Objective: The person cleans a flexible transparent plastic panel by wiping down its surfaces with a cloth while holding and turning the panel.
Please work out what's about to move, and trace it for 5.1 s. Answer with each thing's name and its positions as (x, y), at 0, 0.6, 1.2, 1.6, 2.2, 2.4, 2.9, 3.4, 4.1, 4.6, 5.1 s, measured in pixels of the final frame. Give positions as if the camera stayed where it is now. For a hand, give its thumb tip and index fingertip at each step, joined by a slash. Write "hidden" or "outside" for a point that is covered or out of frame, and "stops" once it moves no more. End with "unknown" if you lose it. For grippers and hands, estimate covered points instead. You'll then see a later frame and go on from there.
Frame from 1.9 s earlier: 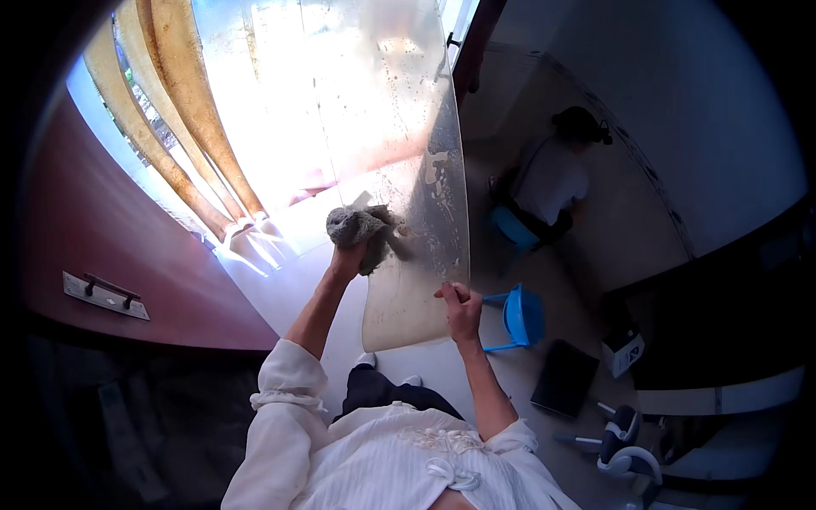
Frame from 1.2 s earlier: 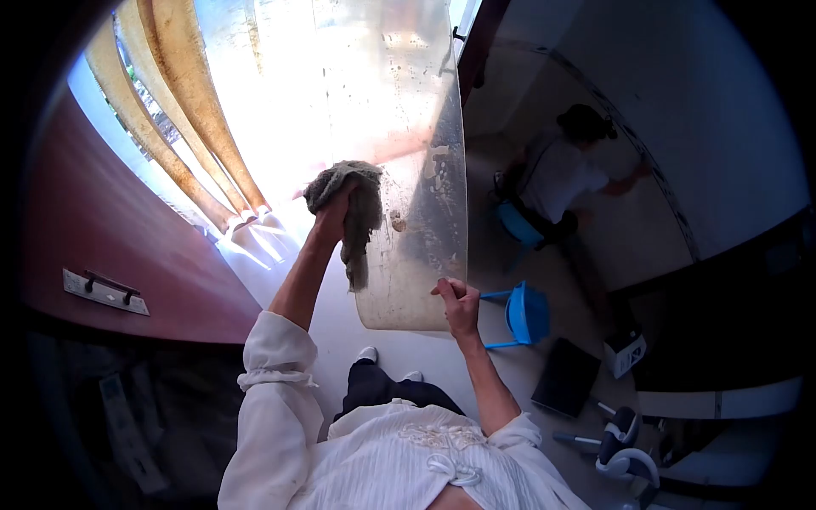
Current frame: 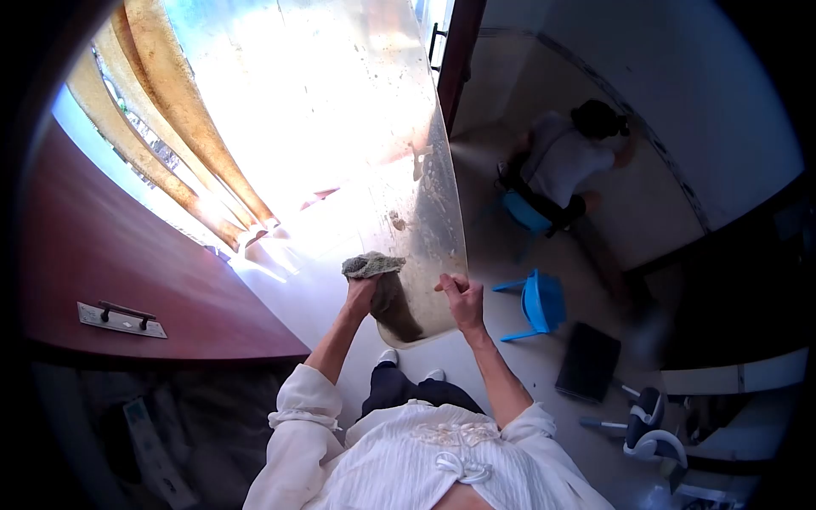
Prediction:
transparent plastic panel: (385, 150) (394, 148) (378, 148) (395, 150) (396, 149) (392, 151) (381, 147) (378, 158) (382, 173) (373, 171) (357, 177)
gray-green cloth: (380, 280) (389, 276) (402, 275) (426, 295) (434, 295) (373, 285) (352, 280) (350, 279) (430, 298) (423, 295) (420, 299)
left hand: (380, 264)/(377, 255) (402, 271)/(395, 268) (430, 304)/(433, 285) (448, 310)/(455, 289) (461, 313)/(462, 294) (400, 280)/(394, 268) (362, 269)/(368, 262) (359, 270)/(366, 264) (432, 281)/(448, 288) (428, 308)/(437, 297) (425, 302)/(435, 280)
right hand: (443, 276)/(438, 289) (449, 271)/(442, 281) (432, 292)/(433, 274) (447, 300)/(455, 275) (456, 297)/(456, 292) (463, 294)/(455, 291) (450, 278)/(452, 278) (441, 270)/(448, 279) (473, 282)/(475, 305) (450, 302)/(460, 308) (438, 317)/(454, 323)

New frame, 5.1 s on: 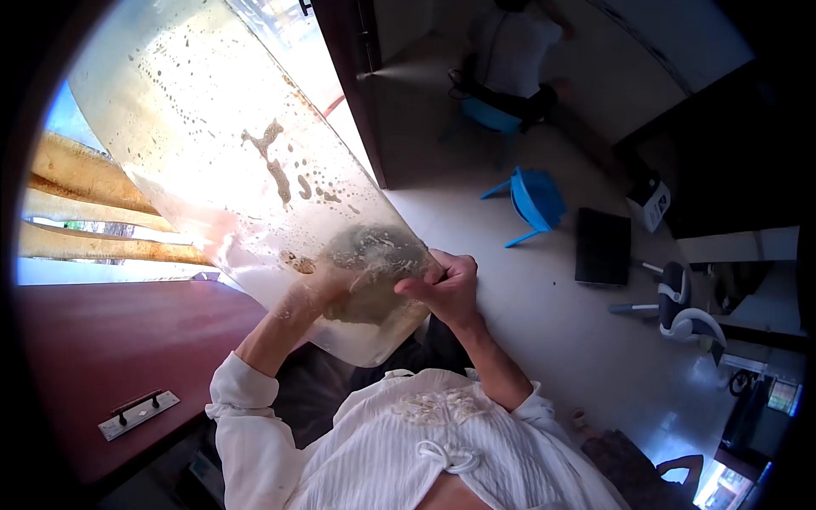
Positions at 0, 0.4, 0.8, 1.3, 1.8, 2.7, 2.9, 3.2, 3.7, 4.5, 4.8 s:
transparent plastic panel: (242, 173) (247, 163) (242, 163) (241, 165) (247, 156) (237, 149) (263, 160) (239, 171) (230, 166) (249, 149) (254, 156)
gray-green cloth: (375, 269) (395, 246) (406, 236) (399, 249) (410, 244) (419, 252) (414, 254) (405, 259) (383, 269) (364, 259) (364, 254)
left hand: (380, 272)/(386, 238) (400, 262)/(413, 235) (405, 275)/(420, 246) (405, 258)/(405, 229) (417, 251)/(422, 215) (431, 263)/(440, 242) (416, 249)/(428, 242) (418, 263)/(423, 238) (401, 279)/(411, 246) (384, 263)/(390, 239) (366, 234)/(378, 221)
right hand: (396, 289)/(420, 285) (401, 287)/(415, 276) (397, 294)/(407, 275) (397, 288)/(405, 272) (407, 278)/(417, 262) (413, 285)/(421, 266) (425, 286)/(439, 270) (408, 289)/(418, 271) (388, 301)/(399, 283) (391, 264)/(422, 274) (396, 266)/(414, 276)

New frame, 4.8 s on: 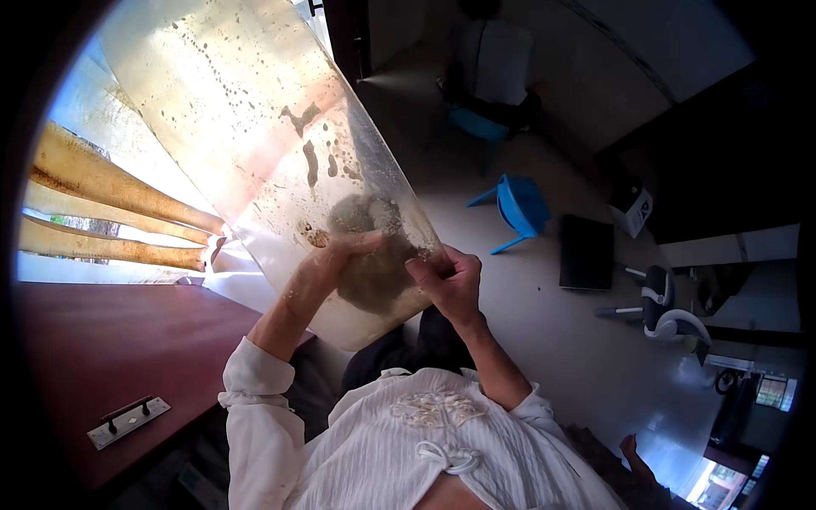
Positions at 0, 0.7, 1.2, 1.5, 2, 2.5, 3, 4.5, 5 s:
transparent plastic panel: (265, 148) (270, 145) (267, 147) (280, 144) (274, 146) (268, 155) (266, 147) (271, 143) (277, 132)
gray-green cloth: (372, 252) (397, 249) (413, 250) (404, 249) (409, 260) (412, 264) (360, 259) (383, 242) (348, 260)
left hand: (376, 232)/(386, 220) (407, 252)/(419, 215) (430, 256)/(431, 228) (422, 251)/(422, 216) (422, 257)/(428, 240) (433, 269)/(437, 240) (358, 234)/(370, 229) (374, 213)/(390, 198) (331, 230)/(351, 218)
right hand: (408, 263)/(423, 274) (430, 265)/(442, 286) (444, 257)/(451, 287) (448, 248)/(443, 280) (446, 248)/(444, 282) (420, 268)/(432, 285) (420, 273)/(411, 249) (424, 248)/(428, 267) (421, 225)/(433, 250)

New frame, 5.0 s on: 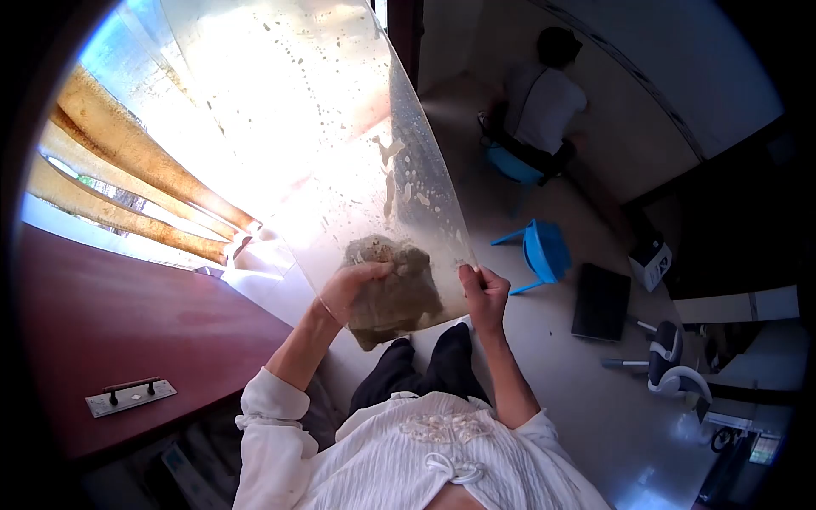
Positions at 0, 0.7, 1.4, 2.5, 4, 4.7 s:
transparent plastic panel: (339, 156) (328, 170) (343, 166) (341, 176) (340, 182) (354, 165)
gray-green cloth: (390, 289) (357, 280) (367, 279) (363, 292) (352, 289) (425, 275)
left hand: (380, 259)/(398, 250) (313, 277)/(344, 249) (351, 273)/(374, 252) (342, 279)/(367, 258) (317, 260)/(343, 250) (442, 264)/(446, 265)
right hand: (462, 266)/(468, 291) (452, 259)/(462, 283) (385, 242)/(458, 163) (378, 248)/(442, 173) (443, 276)/(450, 275) (458, 269)/(461, 295)

